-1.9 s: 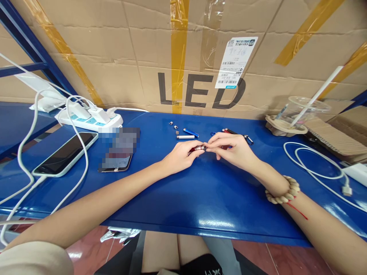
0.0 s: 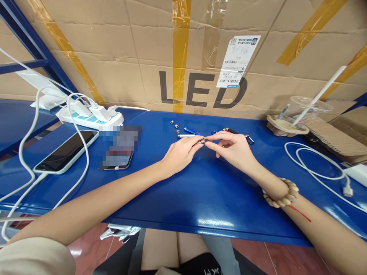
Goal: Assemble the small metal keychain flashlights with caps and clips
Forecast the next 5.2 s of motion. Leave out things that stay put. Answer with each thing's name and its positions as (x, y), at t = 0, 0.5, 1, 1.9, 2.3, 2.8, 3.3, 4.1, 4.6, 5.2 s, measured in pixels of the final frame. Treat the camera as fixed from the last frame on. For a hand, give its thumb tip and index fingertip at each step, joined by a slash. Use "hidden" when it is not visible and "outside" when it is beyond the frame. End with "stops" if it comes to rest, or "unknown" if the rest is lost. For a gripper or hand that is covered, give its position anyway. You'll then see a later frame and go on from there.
small red metal flashlight with silver cap: (200, 142) (199, 144) (198, 143) (200, 148) (200, 149) (199, 147) (201, 144) (202, 146) (201, 148) (199, 150)
left hand: (202, 144)/(205, 141) (202, 146)/(205, 142) (201, 144)/(205, 141) (202, 149)/(199, 152) (201, 150)/(199, 153) (202, 148)/(203, 149) (202, 146)/(206, 144) (203, 147)/(207, 148) (204, 151)/(199, 153) (201, 150)/(203, 151)
right hand: (205, 144)/(204, 140) (204, 148)/(205, 148) (207, 145)/(205, 140) (204, 149)/(207, 152) (201, 151)/(207, 154) (201, 150)/(208, 152) (204, 145)/(206, 138) (208, 148)/(208, 149) (206, 154)/(209, 152) (200, 153)/(209, 155)

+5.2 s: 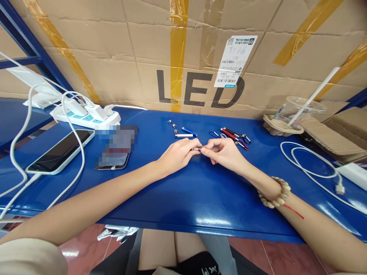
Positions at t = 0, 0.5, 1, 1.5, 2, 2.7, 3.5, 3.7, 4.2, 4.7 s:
right hand: (197, 152)/(206, 155) (197, 152)/(205, 155) (197, 148)/(202, 150) (204, 150)/(203, 152) (202, 150)/(203, 153) (201, 154)/(207, 152) (201, 155)/(206, 153) (199, 154)/(205, 152) (199, 155)/(204, 154) (199, 147)/(204, 147)

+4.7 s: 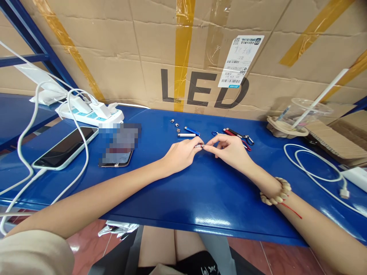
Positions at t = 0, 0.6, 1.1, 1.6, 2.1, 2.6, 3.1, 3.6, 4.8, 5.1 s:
right hand: (202, 147)/(206, 147) (210, 148)/(205, 150) stops

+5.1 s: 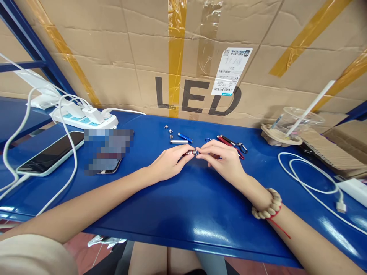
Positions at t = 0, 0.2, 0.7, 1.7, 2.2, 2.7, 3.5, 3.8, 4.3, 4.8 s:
left hand: (193, 154)/(196, 155) (193, 155)/(196, 155) (193, 154)/(195, 153) (193, 155)/(194, 154) (192, 157)/(190, 161) (192, 155)/(196, 156) (192, 154)/(195, 156) (192, 158)/(194, 154) (190, 158)/(193, 158) (191, 154)/(195, 155)

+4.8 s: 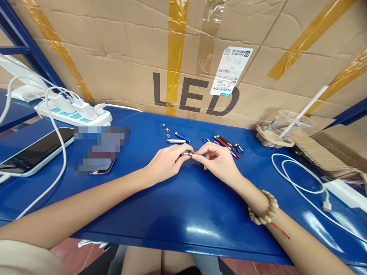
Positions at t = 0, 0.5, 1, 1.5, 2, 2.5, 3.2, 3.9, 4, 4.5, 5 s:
left hand: (189, 155)/(192, 155) (189, 153)/(192, 154) (191, 158)/(191, 156) (189, 160)/(182, 163) (189, 158)/(193, 158) stops
right hand: (191, 155)/(196, 157) (196, 154)/(192, 152) (197, 156)/(196, 162) (190, 159)/(196, 163) (189, 158)/(195, 163) (189, 156)/(195, 160) (199, 157)/(195, 157) (195, 157)/(194, 155) stops

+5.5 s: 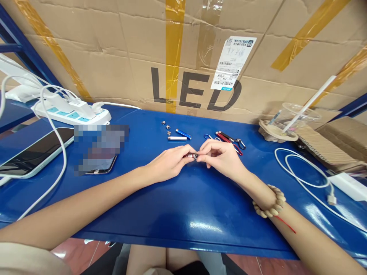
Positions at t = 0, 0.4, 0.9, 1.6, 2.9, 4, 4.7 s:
left hand: (192, 157)/(195, 159) (192, 155)/(196, 156) (192, 153)/(195, 155) (191, 151)/(192, 154) (191, 155)/(189, 158) (190, 151)/(195, 151) (193, 155)/(189, 157)
right hand: (196, 159)/(199, 158) (193, 156)/(199, 154) (194, 156)/(197, 152) (194, 155)/(195, 154) (194, 160)/(196, 157) (195, 151)/(197, 145) (197, 155)/(197, 158)

